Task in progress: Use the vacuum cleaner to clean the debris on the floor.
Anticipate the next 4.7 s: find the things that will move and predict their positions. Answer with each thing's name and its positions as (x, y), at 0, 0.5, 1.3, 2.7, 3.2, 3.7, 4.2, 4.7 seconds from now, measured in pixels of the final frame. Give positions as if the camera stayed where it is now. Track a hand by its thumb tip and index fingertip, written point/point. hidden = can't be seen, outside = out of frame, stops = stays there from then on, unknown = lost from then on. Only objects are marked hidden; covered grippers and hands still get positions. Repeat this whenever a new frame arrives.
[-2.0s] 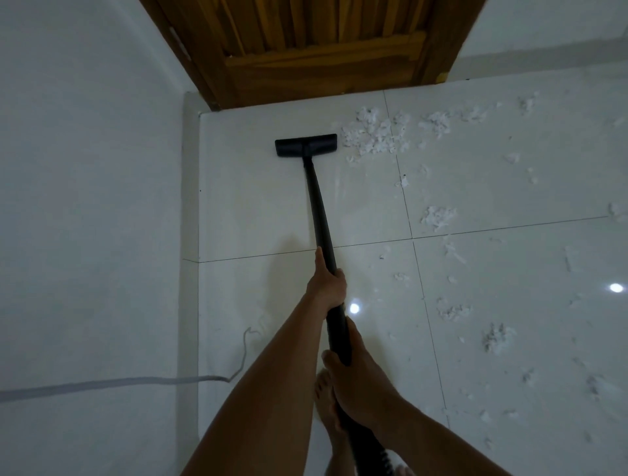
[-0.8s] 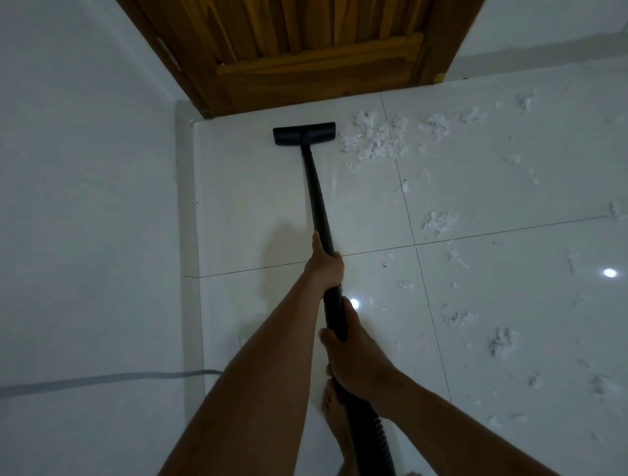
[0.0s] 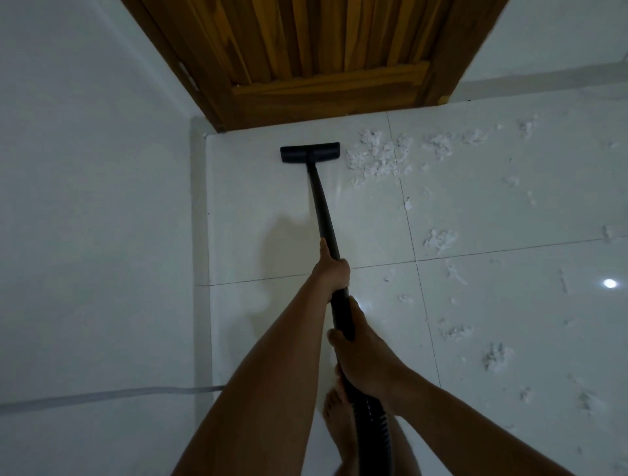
black vacuum wand with floor nozzle and hose: (327, 228) (325, 183) (335, 201) outside outside outside outside outside
left hand: (343, 262)/(320, 238) (342, 220)/(321, 202) (349, 232)/(327, 213) outside/(395, 453) outside outside outside outside
right hand: (331, 327)/(339, 285) (332, 273)/(340, 239) (342, 294)/(349, 256) outside outside outside outside outside

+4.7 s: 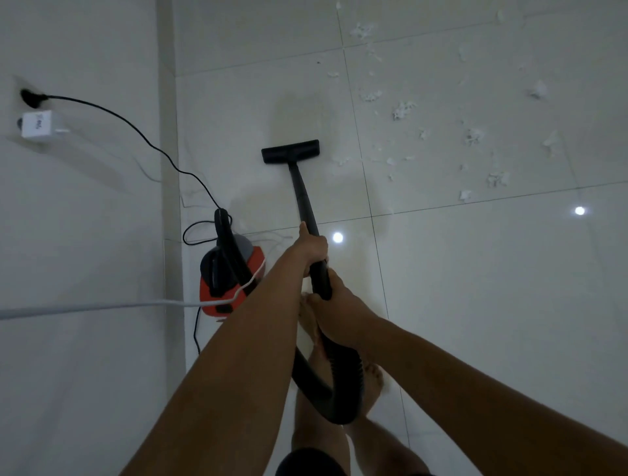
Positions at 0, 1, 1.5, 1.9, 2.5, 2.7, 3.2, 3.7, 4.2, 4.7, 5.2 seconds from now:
black vacuum wand with floor nozzle and hose: (308, 218) (343, 326) (324, 368) (334, 378) (344, 349) (344, 347) (350, 324) (349, 314) (350, 316) stops
left hand: (321, 246)/(301, 222) (355, 353)/(332, 313) (334, 380)/(315, 348) (343, 391)/(325, 356) (350, 361)/(331, 330) (351, 360)/(332, 329) (357, 345)/(338, 317) (358, 340)/(340, 315) (358, 336)/(340, 313) (362, 334)/(345, 311) (361, 336)/(344, 310)
right hand: (309, 293)/(318, 263) (343, 435)/(353, 394) outside/(333, 452) outside/(341, 460) (347, 466)/(358, 427) (347, 465)/(356, 425) (350, 434)/(361, 400) (346, 416)/(355, 389) (354, 417)/(357, 384) (353, 418)/(354, 393) (355, 418)/(355, 396)

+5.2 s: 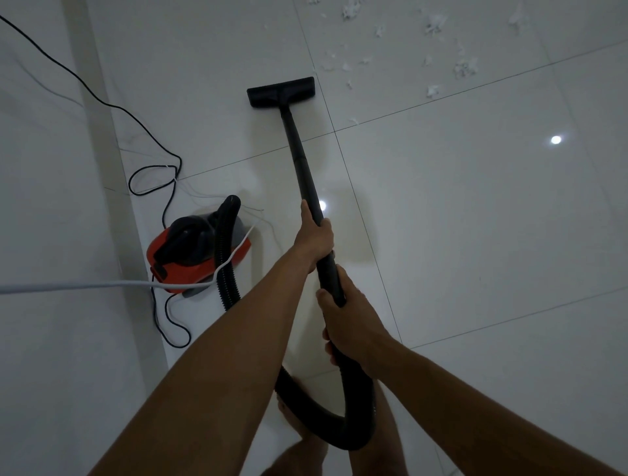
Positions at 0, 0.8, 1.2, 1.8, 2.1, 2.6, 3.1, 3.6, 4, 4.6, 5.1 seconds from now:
black vacuum wand with floor nozzle and hose: (308, 190) (303, 170) (307, 164) (297, 119) (291, 86) (284, 44) (288, 38) (293, 30) outside outside outside
left hand: (325, 223)/(303, 201) (320, 202)/(298, 184) (325, 199)/(302, 182) (317, 157)/(294, 142) (312, 124)/(289, 111) (304, 86)/(282, 74) (309, 82)/(286, 69) (317, 76)/(294, 65) (300, 37)/(279, 27) (291, 25)/(272, 13) (286, 1)/outside
right hand: (318, 287)/(320, 275) (313, 262)/(318, 249) (328, 249)/(331, 238) (312, 210)/(321, 182) (305, 166)/(313, 144) (297, 117)/(310, 100) (304, 110)/(314, 94) (310, 93)/(315, 81) (291, 55)/(303, 45) (281, 40)/(295, 31) (276, 13)/(289, 7)

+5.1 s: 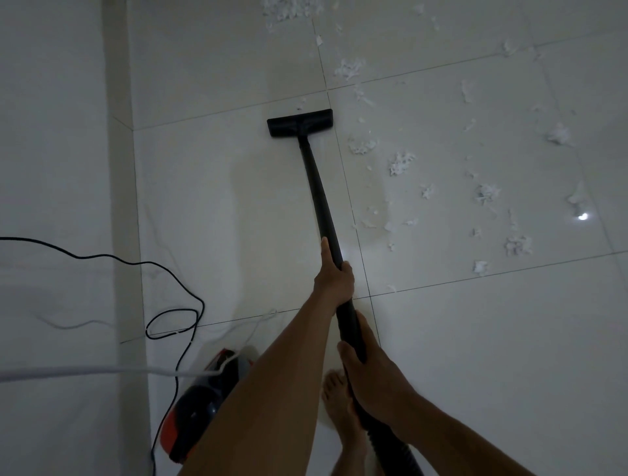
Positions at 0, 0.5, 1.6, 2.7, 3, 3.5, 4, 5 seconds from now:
black vacuum wand with floor nozzle and hose: (326, 224) (318, 187) (320, 142) (304, 271) (300, 298) (294, 250) (304, 195) (265, 74)
left hand: (344, 260)/(323, 235) (336, 222)/(315, 200) (338, 177)/(316, 158) (330, 302)/(301, 273) (326, 333)/(299, 297) (320, 288)/(293, 257) (328, 234)/(301, 207) (287, 123)/(269, 105)
right hand: (338, 339)/(351, 304) (330, 290)/(339, 259) (337, 227)/(340, 205) (328, 413)/(331, 363) (325, 465)/(329, 405) (309, 373)/(315, 337) (320, 296)/(319, 279) (262, 138)/(273, 126)

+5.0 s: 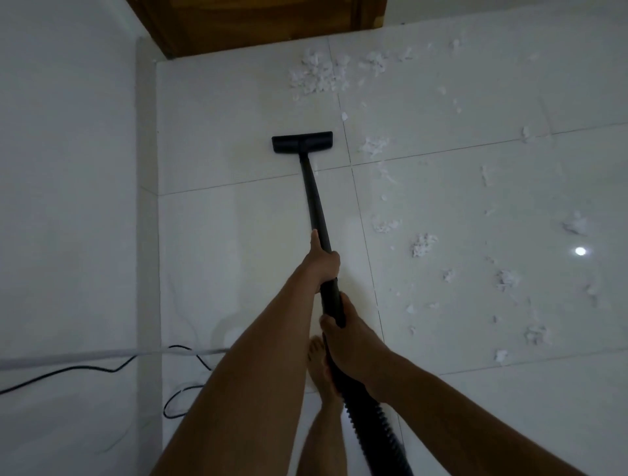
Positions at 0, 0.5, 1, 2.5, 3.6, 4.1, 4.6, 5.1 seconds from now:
black vacuum wand with floor nozzle and hose: (318, 221) (305, 179) (306, 143) (312, 121) (319, 93) (313, 76) (316, 77) (315, 63)
left hand: (333, 256)/(313, 230) (323, 217)/(304, 193) (321, 181)/(303, 161) (326, 161)/(308, 142) (331, 133)/(314, 116) (324, 115)/(308, 98) (331, 120)/(312, 104) (330, 105)/(312, 91)
right hand: (323, 314)/(329, 286) (309, 257)/(316, 236) (307, 217)/(313, 198) (315, 190)/(323, 174) (323, 153)/(329, 141) (313, 134)/(319, 125) (322, 129)/(323, 119) (319, 112)/(322, 105)

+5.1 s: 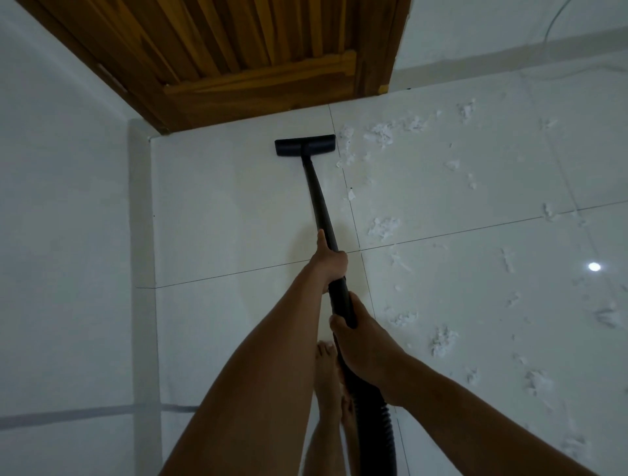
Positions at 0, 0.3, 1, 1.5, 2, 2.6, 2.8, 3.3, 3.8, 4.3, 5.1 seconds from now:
black vacuum wand with floor nozzle and hose: (324, 222) (320, 203) (316, 178) (316, 194) (316, 199) (304, 175) (303, 169) (308, 175) (315, 219) (334, 305) outside
left hand: (341, 255)/(319, 230) (335, 238)/(315, 213) (330, 214)/(312, 188) (332, 231)/(312, 204) (332, 237)/(312, 210) (321, 214)/(303, 190) (320, 207)/(302, 183) (324, 209)/(304, 185) (329, 243)/(308, 221) (351, 330)/(324, 299) outside
right hand: (333, 315)/(335, 289) (327, 289)/(330, 265) (318, 257)/(321, 235) (317, 276)/(321, 256) (315, 283)/(317, 265) (304, 256)/(306, 233) (304, 248)/(307, 224) (309, 252)/(315, 229) (322, 303)/(326, 279) (350, 427)/(352, 382) outside

